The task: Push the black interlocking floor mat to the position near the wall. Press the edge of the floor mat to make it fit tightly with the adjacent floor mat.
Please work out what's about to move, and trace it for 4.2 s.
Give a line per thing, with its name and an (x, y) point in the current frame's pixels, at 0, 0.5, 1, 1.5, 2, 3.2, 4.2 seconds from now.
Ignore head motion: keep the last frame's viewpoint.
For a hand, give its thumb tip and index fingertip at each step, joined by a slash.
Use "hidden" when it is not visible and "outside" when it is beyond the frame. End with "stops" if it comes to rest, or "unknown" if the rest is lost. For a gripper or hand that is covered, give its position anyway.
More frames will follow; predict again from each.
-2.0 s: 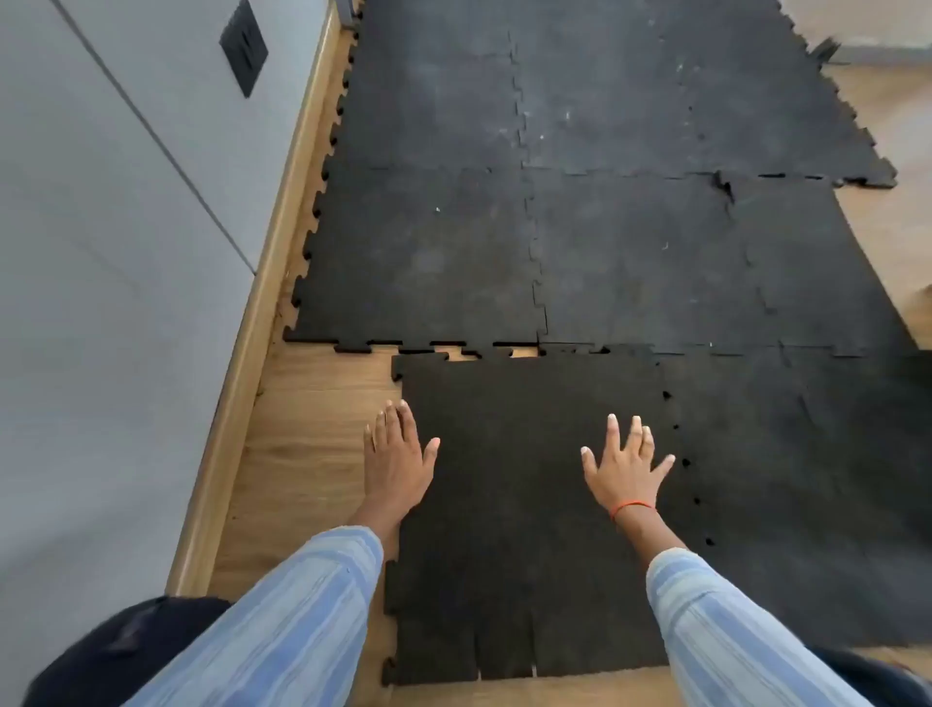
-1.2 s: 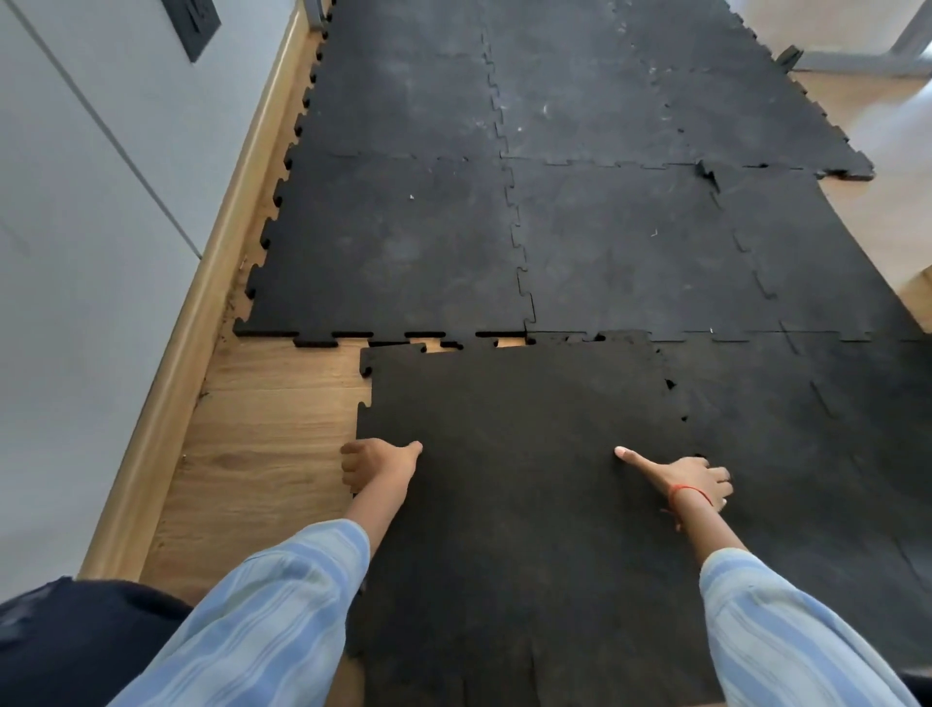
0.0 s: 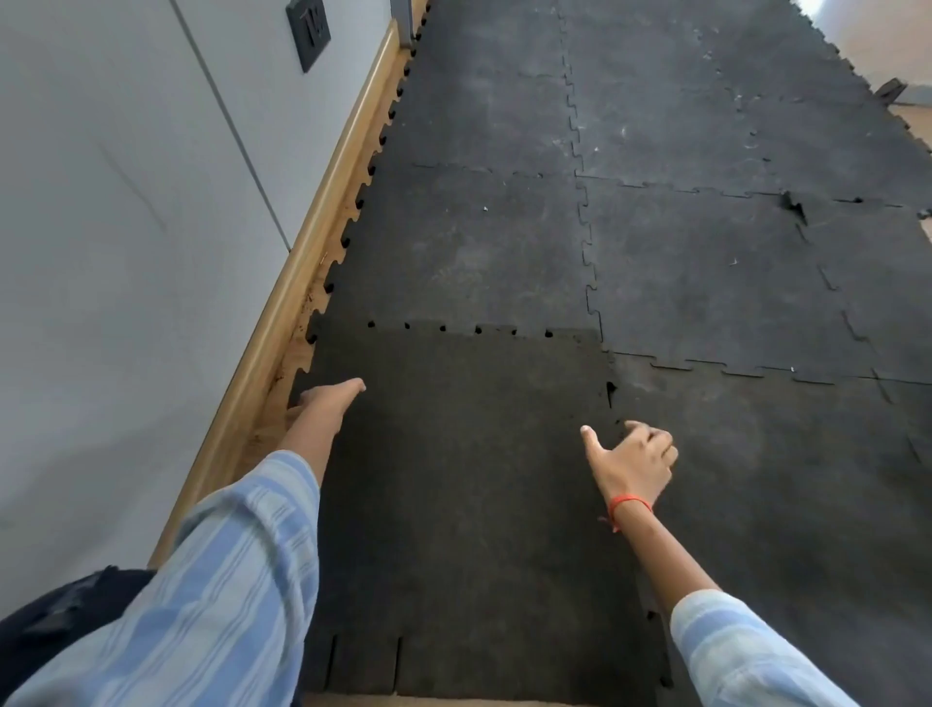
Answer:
black interlocking floor mat: (459, 496) (448, 474) (455, 469) (451, 474) (444, 476) stops
left hand: (388, 381)/(328, 403) (409, 357)/(364, 317) (399, 371)/(359, 316) (396, 375)/(361, 315) (392, 373)/(359, 313) (383, 357)/(313, 331) (384, 348)/(355, 318)
right hand: (590, 429)/(632, 431) (501, 419)/(542, 370) (491, 409)/(522, 330) (483, 415)/(522, 337) (466, 414)/(512, 341) (458, 412)/(506, 343) (459, 417)/(504, 341)

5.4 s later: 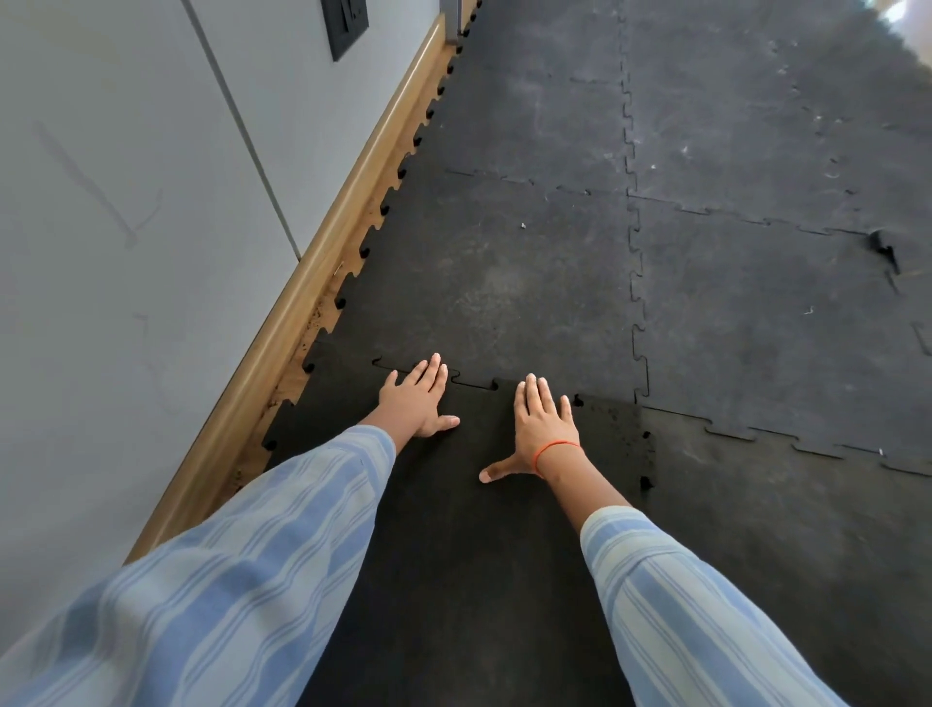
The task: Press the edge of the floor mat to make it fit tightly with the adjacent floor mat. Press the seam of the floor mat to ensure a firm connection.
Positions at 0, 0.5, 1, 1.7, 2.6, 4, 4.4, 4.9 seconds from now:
left hand: (453, 417)/(442, 363) (484, 420)/(488, 380) (510, 424)/(518, 383) (510, 426)/(522, 385) (509, 425)/(520, 385) (587, 443)/(579, 389) (592, 445)/(575, 390) (595, 474)/(595, 429)
right hand: (480, 475)/(524, 378) (482, 475)/(522, 380) (497, 481)/(544, 387) (504, 448)/(547, 389) (541, 386)/(566, 385) (604, 436)/(610, 398) (602, 445)/(614, 410) (638, 500)/(664, 470)

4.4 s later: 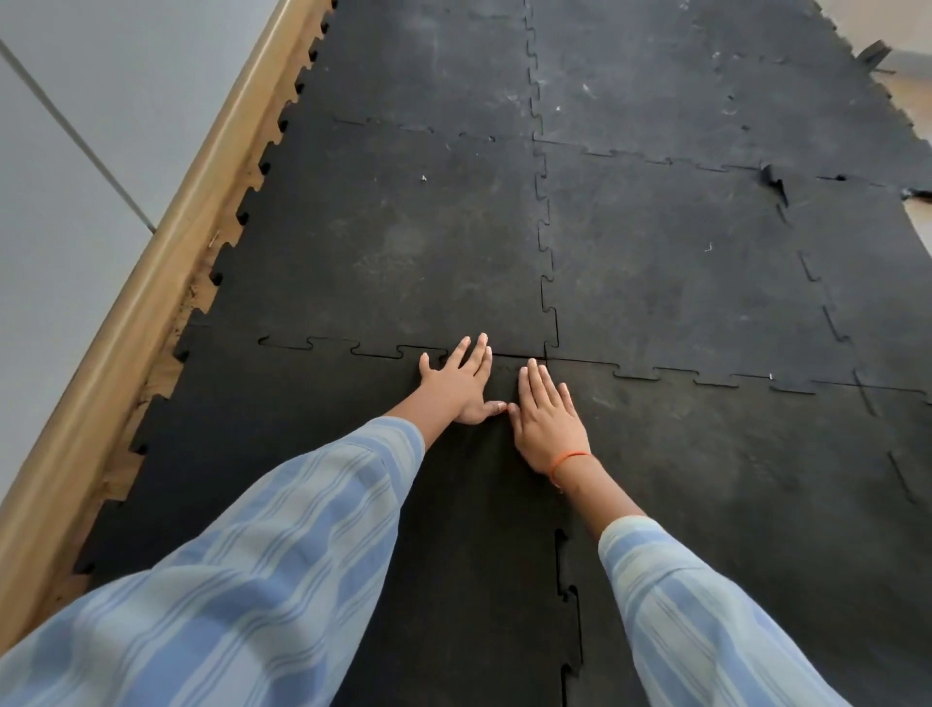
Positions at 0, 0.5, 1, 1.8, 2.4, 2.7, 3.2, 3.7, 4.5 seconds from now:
left hand: (502, 404)/(485, 350) (505, 433)/(504, 387) (546, 405)/(535, 363) (548, 411)/(541, 366) (545, 424)/(548, 381) (535, 429)/(547, 394) (551, 505)/(554, 452) (553, 587)/(559, 509) (556, 698)/(572, 600)
right hand: (512, 402)/(524, 365) (548, 453)/(572, 420) (556, 419)/(564, 414) (555, 423)/(563, 421) (565, 419)/(565, 415) (562, 421)/(564, 421) (565, 526)/(571, 512) (556, 612)/(565, 574) outside/(579, 702)

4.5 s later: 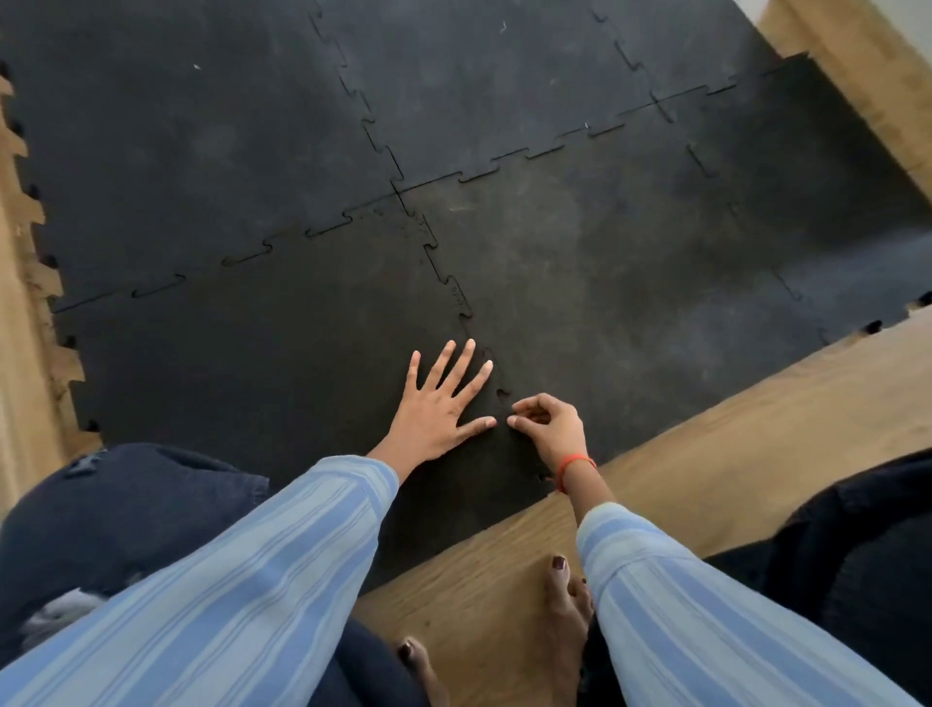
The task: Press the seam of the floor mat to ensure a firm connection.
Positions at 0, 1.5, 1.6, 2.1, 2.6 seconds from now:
left hand: (494, 414)/(485, 356) (465, 375)/(465, 327) (466, 373)/(467, 325) (411, 316)/(397, 274) (342, 284)/(313, 245)
right hand: (511, 424)/(513, 412) (497, 382)/(509, 378) (501, 366)/(505, 357) (440, 325)/(455, 286) (371, 240)/(384, 203)

